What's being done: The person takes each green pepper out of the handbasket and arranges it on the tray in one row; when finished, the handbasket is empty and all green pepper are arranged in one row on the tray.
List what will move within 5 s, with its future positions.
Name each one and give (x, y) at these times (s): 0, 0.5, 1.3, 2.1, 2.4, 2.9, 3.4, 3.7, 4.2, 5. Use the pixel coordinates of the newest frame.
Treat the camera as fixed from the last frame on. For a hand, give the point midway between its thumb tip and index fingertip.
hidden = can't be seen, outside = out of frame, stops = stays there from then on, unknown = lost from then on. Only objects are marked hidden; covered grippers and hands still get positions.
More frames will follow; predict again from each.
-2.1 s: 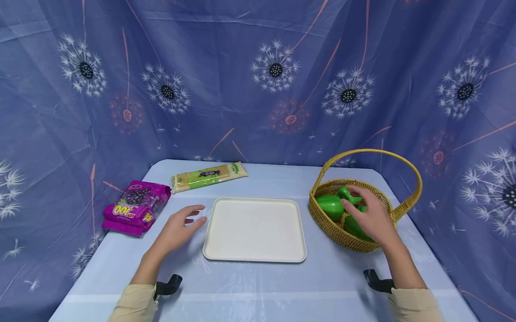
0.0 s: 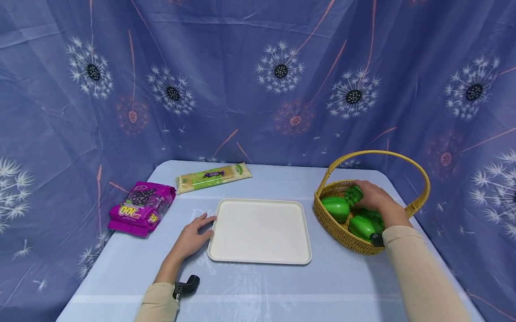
green bell pepper: (354, 195) (351, 192) (355, 196) (353, 196) (353, 195) (354, 190) (352, 189) (338, 197) (295, 199) (271, 188)
right hand: (353, 196) (354, 188) (355, 189) (355, 190) (355, 188) (358, 183) (355, 183) (339, 189) (293, 196) (268, 185)

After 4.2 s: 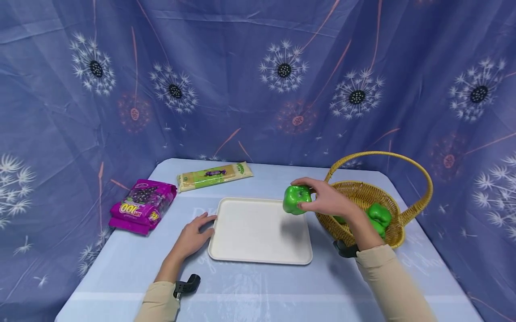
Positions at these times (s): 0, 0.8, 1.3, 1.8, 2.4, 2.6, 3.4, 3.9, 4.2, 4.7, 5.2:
green bell pepper: (297, 199) (273, 188) (261, 192) (248, 195) (236, 197) (233, 197) (227, 197) stops
right hand: (295, 196) (270, 185) (259, 185) (247, 188) (235, 190) (232, 190) (227, 190) (229, 191) (229, 192) (234, 187) (247, 184)

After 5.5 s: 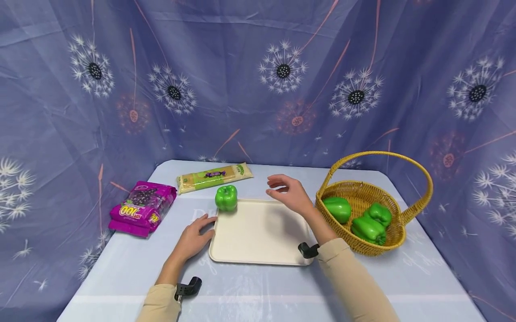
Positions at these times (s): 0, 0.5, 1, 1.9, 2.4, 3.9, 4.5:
right hand: (268, 185) (304, 186) (330, 188) (340, 200) (344, 207) (339, 197) (342, 197)

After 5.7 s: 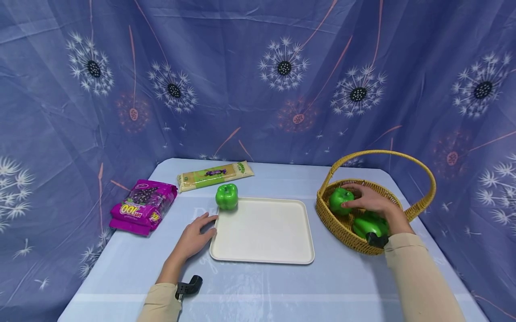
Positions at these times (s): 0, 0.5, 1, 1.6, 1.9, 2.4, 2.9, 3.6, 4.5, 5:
green bell pepper: (341, 200) (342, 199) (342, 196) (330, 199) (318, 198) (300, 198) (284, 195) (262, 197) (253, 197) (250, 196)
right hand: (345, 197) (345, 193) (345, 189) (332, 195) (320, 195) (302, 196) (286, 192) (264, 194) (256, 194) (253, 195)

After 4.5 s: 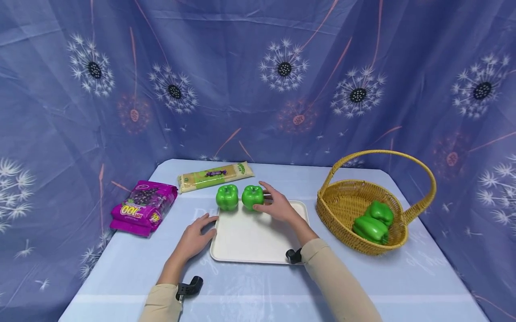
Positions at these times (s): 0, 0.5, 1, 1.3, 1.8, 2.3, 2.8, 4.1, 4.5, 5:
right hand: (256, 195) (254, 195) (253, 195) (258, 190) (267, 190) (285, 197) (312, 197) (364, 192) (371, 195) (370, 205)

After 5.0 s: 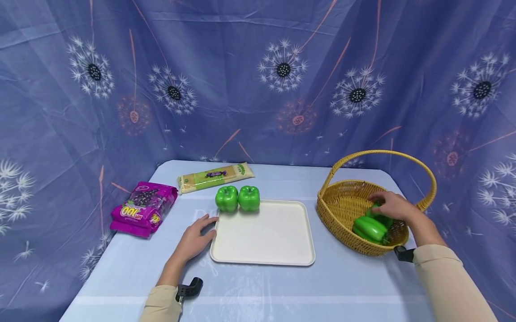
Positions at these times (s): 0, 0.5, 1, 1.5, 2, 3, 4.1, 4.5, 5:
green bell pepper: (380, 214) (372, 212) (372, 211) (371, 209) (365, 203) (361, 201) (359, 201) (359, 201) (354, 198)
right hand: (370, 205) (371, 199) (372, 208) (369, 210) (366, 197) (362, 196) (359, 195) (357, 195) (352, 193)

